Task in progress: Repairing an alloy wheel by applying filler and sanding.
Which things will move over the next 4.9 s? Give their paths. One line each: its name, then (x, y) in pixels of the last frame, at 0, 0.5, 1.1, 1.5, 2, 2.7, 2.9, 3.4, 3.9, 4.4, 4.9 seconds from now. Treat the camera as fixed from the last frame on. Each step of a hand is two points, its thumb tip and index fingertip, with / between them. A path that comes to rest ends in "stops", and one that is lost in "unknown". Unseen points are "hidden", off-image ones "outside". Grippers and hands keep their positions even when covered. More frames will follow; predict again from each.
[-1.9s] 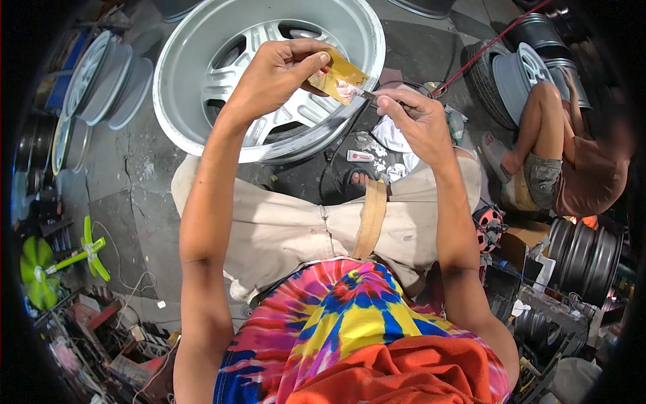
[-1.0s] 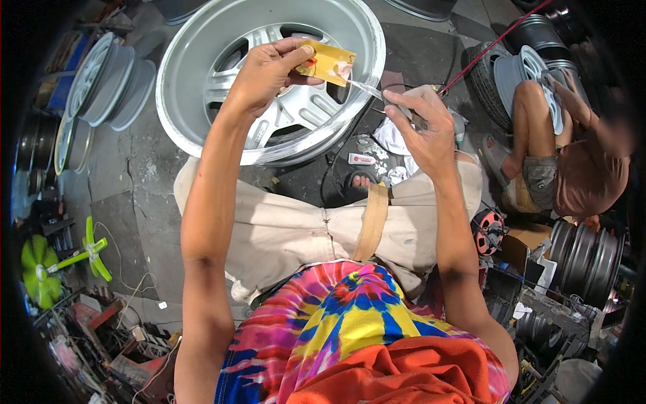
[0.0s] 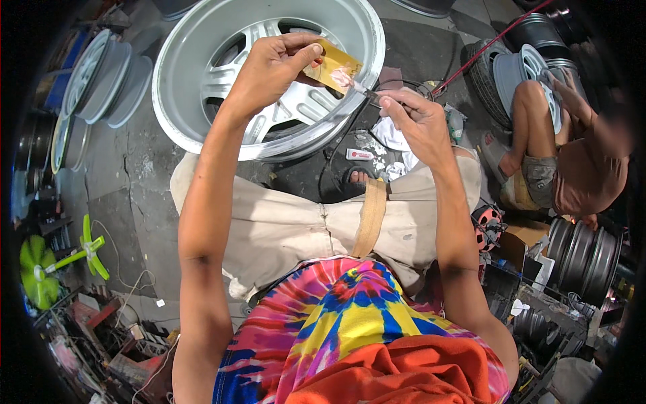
yellow mixing card with pink filler: (333, 67) (330, 65) (340, 74) (336, 67) (334, 60) (332, 70) (335, 72) (336, 63) (331, 57) (453, 68) (394, 56)
small metal putty knife: (376, 97) (378, 95) (384, 91) (380, 104) (383, 91) (381, 94) (386, 91) (388, 93) (392, 96) (416, 168) (423, 200)
left hand: (322, 49)/(328, 44) (321, 46)/(326, 43) (329, 56)/(335, 51) (323, 50)/(332, 46) (317, 46)/(324, 45) (323, 52)/(327, 47) (326, 53)/(330, 48) (324, 47)/(330, 43) (315, 46)/(323, 47) (442, 48)/(446, 48) (389, 46)/(390, 44)
right hand: (386, 102)/(379, 96) (383, 102)/(382, 88) (387, 96)/(383, 89) (389, 110)/(381, 104) (388, 106)/(388, 88) (388, 100)/(383, 89) (392, 99)/(387, 89) (393, 106)/(387, 95) (398, 109)/(399, 95) (498, 130)/(486, 124) (415, 200)/(422, 199)

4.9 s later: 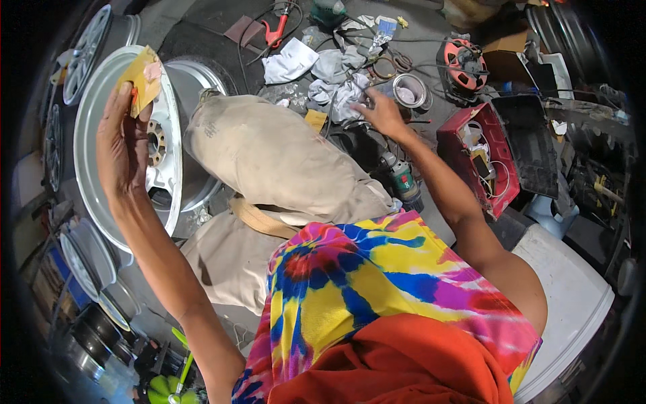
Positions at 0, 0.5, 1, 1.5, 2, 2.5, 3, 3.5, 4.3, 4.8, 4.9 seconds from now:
yellow mixing card with pink filler: (140, 80) (128, 139) (114, 168) (80, 204) (206, 172) (219, 179) (239, 167) (247, 166) (255, 160) (293, 118) (292, 123)
small metal putty knife: (363, 93) hidden hidden hidden hidden hidden (236, 95) (258, 128) (282, 128) hidden hidden
crumpled grey-white rag: (346, 101) (333, 101) (346, 97) (359, 87) (346, 101) (280, 86) (185, 164) (191, 153) (228, 138) (244, 84) hidden
left hand: (123, 91)/(131, 78) (115, 145)/(121, 130) (98, 184)/(101, 167) (71, 230)/(69, 214) (171, 166)/(190, 153) (187, 173)/(215, 151) (210, 161)/(230, 150) (221, 161)/(237, 153) (229, 155)/(241, 148) (247, 117)/(273, 108) (244, 111)/(273, 103)
right hand: (353, 101)/(363, 93) (353, 97)/(355, 96) (361, 115)/(362, 114) (334, 102)/(338, 103) (351, 112)/(366, 106) (321, 80)/(323, 80) (246, 114)/(240, 124) (262, 131)/(266, 126) (288, 160)/(287, 154) (323, 127)/(315, 109) (337, 110)/(330, 96)

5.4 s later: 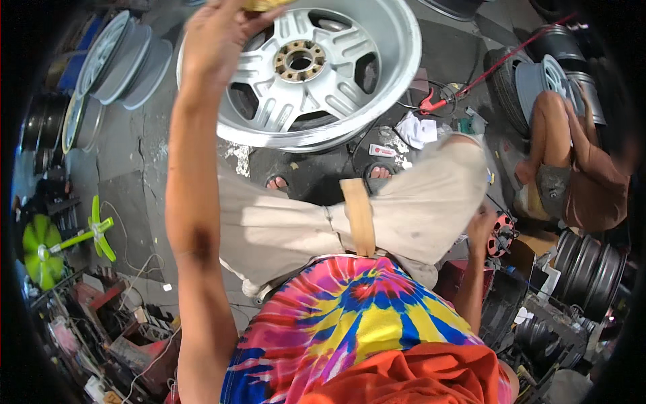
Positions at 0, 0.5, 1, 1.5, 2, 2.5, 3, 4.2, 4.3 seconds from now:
yellow mixing card with pink filler: (264, 4) (314, 42) (330, 60) (332, 17) (338, 20) (335, 17) (334, 18) (329, 22) (329, 22)
left hand: outside (299, 24)/(309, 33) (319, 39)/(330, 50) (309, 13)/(321, 18) (316, 12)/(324, 19) (307, 8)/(320, 14) (310, 8)/(320, 15) (306, 10)/(315, 18) (306, 11)/(315, 18)
right hand: (473, 198)/(474, 196) (423, 109)/(412, 89) (380, 90)/(343, 69) (427, 77)/(413, 67) (413, 102)/(399, 87) (376, 136)/(359, 120) (403, 123)/(386, 108) (420, 102)/(405, 88) (419, 103)/(404, 89)

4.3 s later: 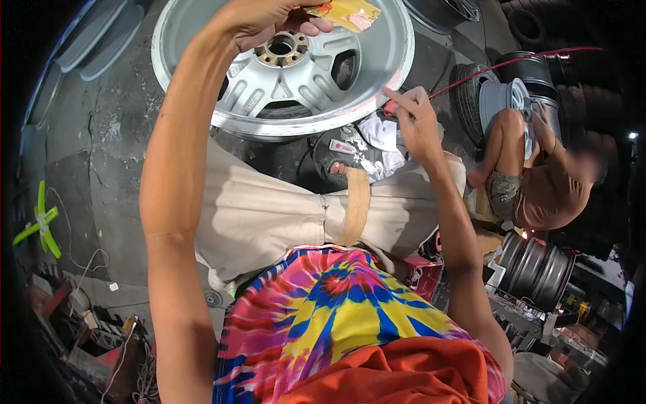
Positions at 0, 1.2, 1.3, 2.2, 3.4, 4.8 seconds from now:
yellow mixing card with pink filler: (345, 12) (345, 10) (345, 10) (339, 12) (330, 9) hidden
left hand: outside/(332, 4) outside outside outside outside/(322, 3) outside
right hand: (400, 106)/(388, 90) (370, 127)/(359, 107) (361, 132)/(349, 113) (342, 143)/(327, 122) (379, 113)/(364, 91) (198, 58)/(176, 61)

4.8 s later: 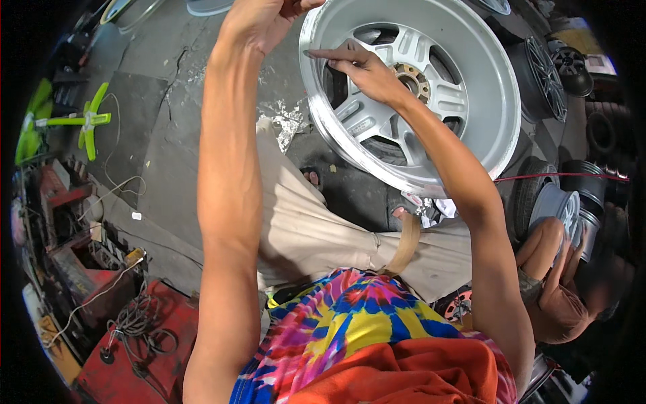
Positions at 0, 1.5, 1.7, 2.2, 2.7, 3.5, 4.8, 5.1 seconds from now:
yellow mixing card with pink filler: hidden hidden hidden hidden (358, 3) (425, 59) stops
left hand: outside outside outside outside outside (426, 42)/(424, 48) stops
right hand: (335, 64)/(313, 55) (445, 197)/(428, 182) (451, 202)/(438, 184) (396, 190)/(386, 168) (381, 135)/(364, 118) (524, 123)/(517, 109) (517, 112)/(511, 99) (514, 133)/(508, 121)

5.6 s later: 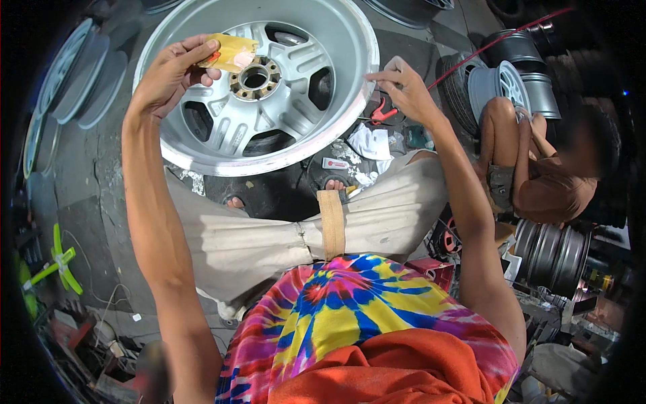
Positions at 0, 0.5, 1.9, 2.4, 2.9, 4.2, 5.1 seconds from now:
yellow mixing card with pink filler: (228, 53) (230, 51) (231, 53) (213, 60) (199, 54) (167, 46) (161, 53)
left hand: (214, 43)/(226, 46) (217, 40)/(227, 43) (215, 44)/(227, 46) (199, 48)/(211, 53) (180, 46)/(192, 48) (151, 46)/(162, 45) (144, 52)/(156, 50)
right hand: (386, 82)/(370, 75) (384, 58)/(370, 49) (386, 100)/(366, 91) (374, 33)/(362, 24) outside outside outside

